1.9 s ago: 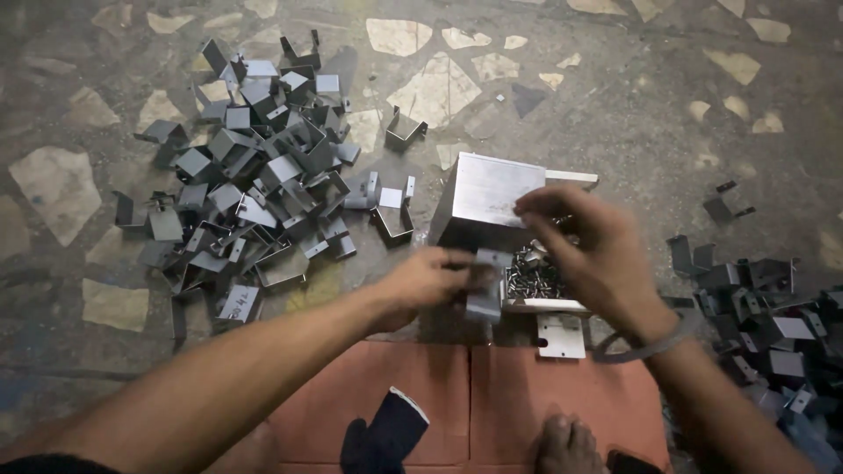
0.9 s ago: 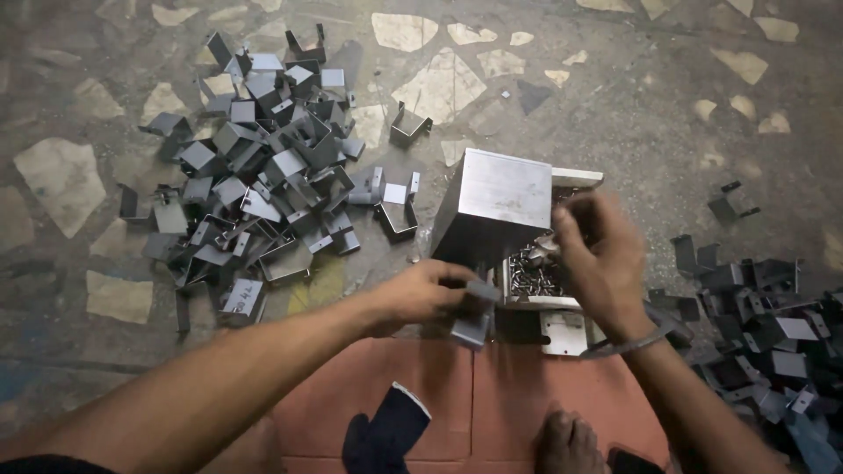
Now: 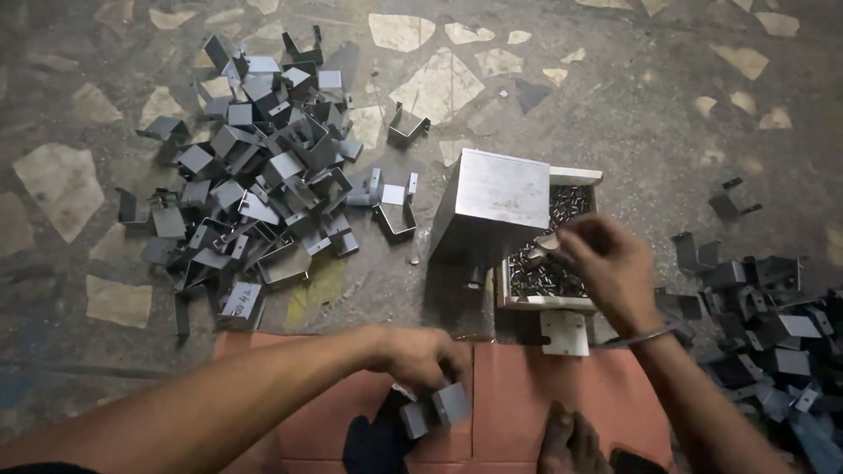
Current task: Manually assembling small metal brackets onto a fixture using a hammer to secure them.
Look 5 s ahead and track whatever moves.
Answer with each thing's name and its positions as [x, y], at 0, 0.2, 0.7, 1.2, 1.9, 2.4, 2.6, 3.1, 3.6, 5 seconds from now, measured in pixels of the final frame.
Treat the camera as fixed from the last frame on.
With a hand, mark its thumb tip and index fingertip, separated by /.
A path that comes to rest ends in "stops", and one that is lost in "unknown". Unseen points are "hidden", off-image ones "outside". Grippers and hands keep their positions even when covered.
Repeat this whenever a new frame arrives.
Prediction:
hammer with dark handle: [599, 274] [599, 274] [599, 274] [599, 274] [599, 274] [599, 274] [599, 274] [603, 276] [648, 203] [662, 229]
grey U-shaped metal bracket: [435, 409] [439, 407] [446, 400] [473, 358] [506, 244] [506, 246] [505, 245] [500, 245] [498, 247] [505, 250]
small metal rivet: hidden [528, 208] [502, 214] [507, 213] [512, 217] [512, 217] [512, 217] [512, 217] hidden hidden
left hand: [448, 395]/[458, 396] [449, 391]/[465, 391] [455, 384]/[475, 390] [476, 344]/[494, 340] [506, 250]/[498, 256] [505, 249]/[502, 255] [501, 248]/[501, 248] [500, 246]/[484, 260] [497, 244]/[483, 262] [499, 247]/[472, 254]
right hand: [559, 242]/[560, 233] [541, 213]/[540, 203] [510, 223]/[512, 207] [511, 225]/[519, 194] [524, 230]/[529, 210] [524, 231]/[529, 211] [530, 225]/[536, 208] [573, 274]/[589, 264] [644, 268]/[627, 265] [645, 282]/[643, 287]

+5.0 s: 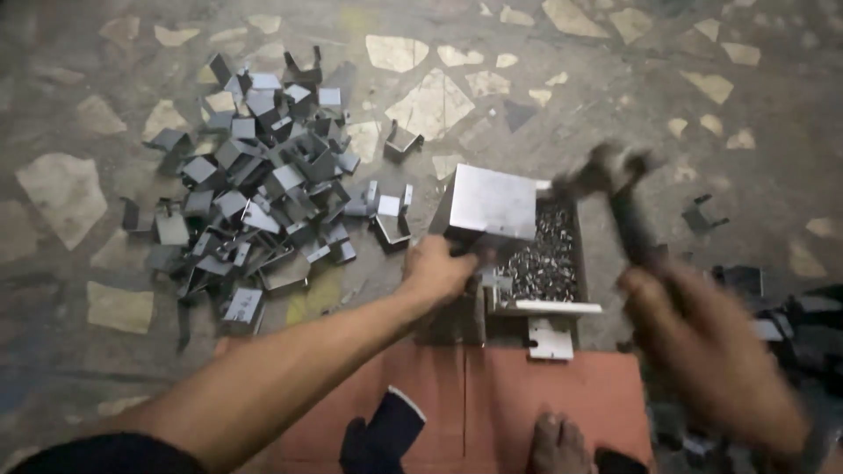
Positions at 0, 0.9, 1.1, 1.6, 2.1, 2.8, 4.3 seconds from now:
hammer with dark handle: [636, 237] [580, 282] [585, 291] stops
grey U-shaped metal bracket: [494, 258] [302, 144] [291, 112] hidden hidden hidden hidden
left hand: [489, 255]/[462, 262] [307, 179]/[294, 167] [290, 139]/[287, 144] [433, 205]/[432, 220] [425, 295]/[416, 302] [435, 302]/[416, 291] [423, 306]/[409, 285]
right hand: [622, 285]/[621, 291] [536, 298]/[540, 293] [514, 307]/[510, 298] [492, 296]/[483, 288] [538, 287]/[531, 278] [504, 237]/[499, 229] [489, 243]/[491, 230]

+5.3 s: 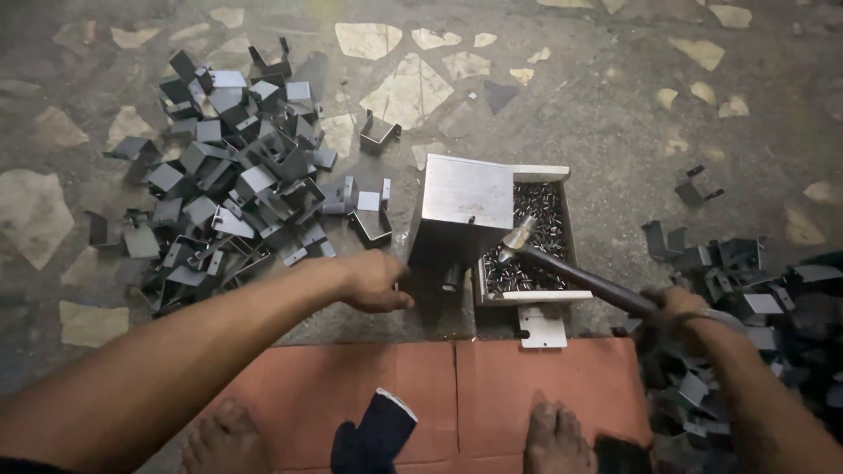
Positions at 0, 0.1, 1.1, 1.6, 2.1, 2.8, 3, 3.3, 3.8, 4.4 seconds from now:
hammer with dark handle: [569, 273] [569, 273] [569, 273] [569, 273] [569, 273] [569, 273] [571, 272] [592, 230] [568, 235] [622, 208]
left hand: [407, 304]/[396, 281] [409, 307]/[396, 284] [480, 255]/[489, 256] [477, 247]/[477, 247] [471, 246]/[468, 250] [474, 244]/[467, 252] [473, 242]/[469, 249] [473, 241]/[467, 249] stops
right hand: [644, 318]/[641, 298] [652, 310]/[651, 292] [489, 246]/[490, 229] [493, 230]/[494, 215] [492, 228]/[493, 214] [532, 203]/[533, 196] [533, 269]/[550, 256] [540, 353]/[559, 347] [546, 246]/[557, 255] [605, 280]/[625, 282]

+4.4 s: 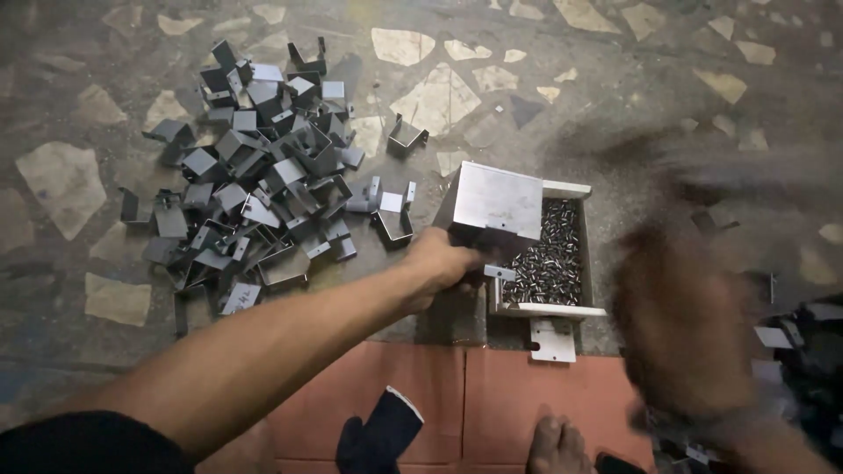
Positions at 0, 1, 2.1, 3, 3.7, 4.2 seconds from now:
hammer with dark handle: [652, 230] [603, 263] [609, 294] stops
grey U-shaped metal bracket: [497, 252] [492, 262] [488, 255] [483, 261] [480, 264] [464, 287]
left hand: [496, 254]/[485, 263] [493, 263]/[487, 263] [470, 250]/[488, 272] [458, 260]/[457, 277] [458, 262]/[462, 281] [467, 275]/[475, 273]
right hand: [625, 299]/[646, 304] [583, 262]/[604, 253] [502, 245]/[494, 218] [539, 427]/[553, 418] [555, 299]/[557, 315] [500, 285]/[505, 289]

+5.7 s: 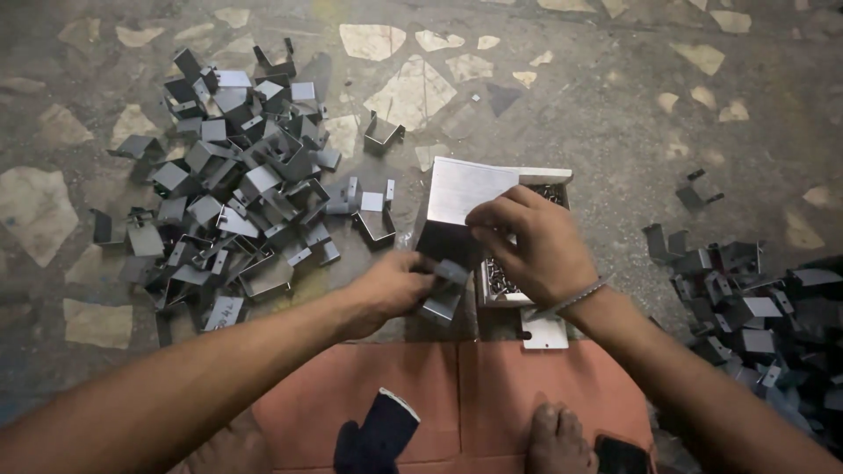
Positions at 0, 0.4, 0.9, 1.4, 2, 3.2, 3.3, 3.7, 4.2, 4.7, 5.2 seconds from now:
hammer with dark handle: hidden hidden hidden hidden hidden [612, 215] [599, 225] [548, 266] [637, 241] [749, 211] [573, 259]
grey U-shaped metal bracket: [445, 291] [455, 281] [467, 243] [470, 244] [471, 244] [469, 246] [469, 243] [469, 249] [468, 245] [463, 248] [460, 251]
left hand: [441, 279]/[450, 278] [448, 273]/[455, 276] [457, 243]/[452, 259] [458, 244]/[453, 261] [458, 247]/[455, 264] [449, 250]/[434, 255] [449, 250]/[437, 256] [450, 252]/[437, 258] [453, 245]/[440, 255] [450, 249]/[435, 259] [448, 251]/[442, 265]
right hand: [478, 233]/[475, 222] [478, 229]/[475, 208] [489, 232]/[488, 217] [489, 231]/[491, 218] [505, 218]/[507, 209] [562, 351]/[562, 351] [538, 413]/[550, 405] [549, 317]/[552, 314] [536, 419]/[550, 406] [572, 362]/[584, 363] [570, 264]/[589, 280]

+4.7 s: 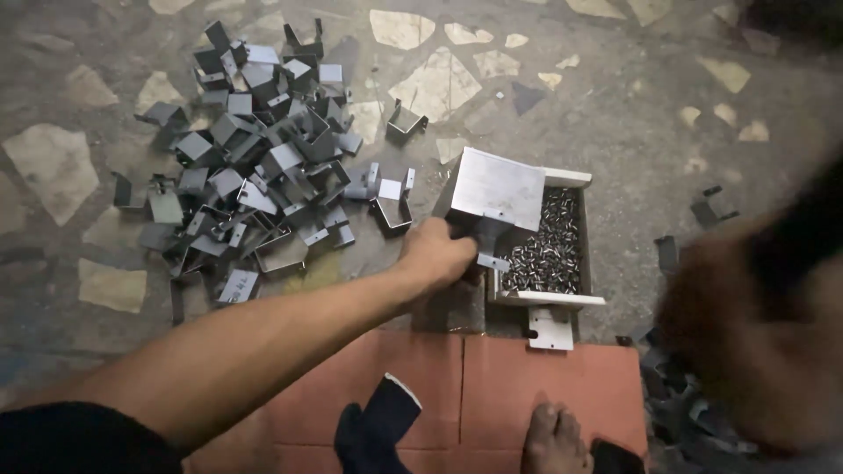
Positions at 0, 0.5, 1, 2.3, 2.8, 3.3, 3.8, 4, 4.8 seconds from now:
hammer with dark handle: [797, 224] [603, 259] [611, 277] stops
grey U-shaped metal bracket: [491, 240] [488, 242] [367, 167] [353, 44] stops
left hand: [473, 241]/[456, 250] [470, 243]/[462, 257] [356, 187]/[365, 194] [436, 306]/[424, 298] [474, 290]/[458, 295] [487, 258]/[464, 268] [494, 264]/[475, 270] [496, 265]/[469, 282] [479, 324]/[460, 313]
right hand: [586, 364]/[598, 367] [592, 266]/[609, 284] [532, 279]/[542, 267] [509, 226]/[517, 212] [500, 229]/[505, 215] [504, 223]/[508, 203] [519, 225]/[524, 192] [620, 208]/[624, 205] [691, 346]/[728, 354]

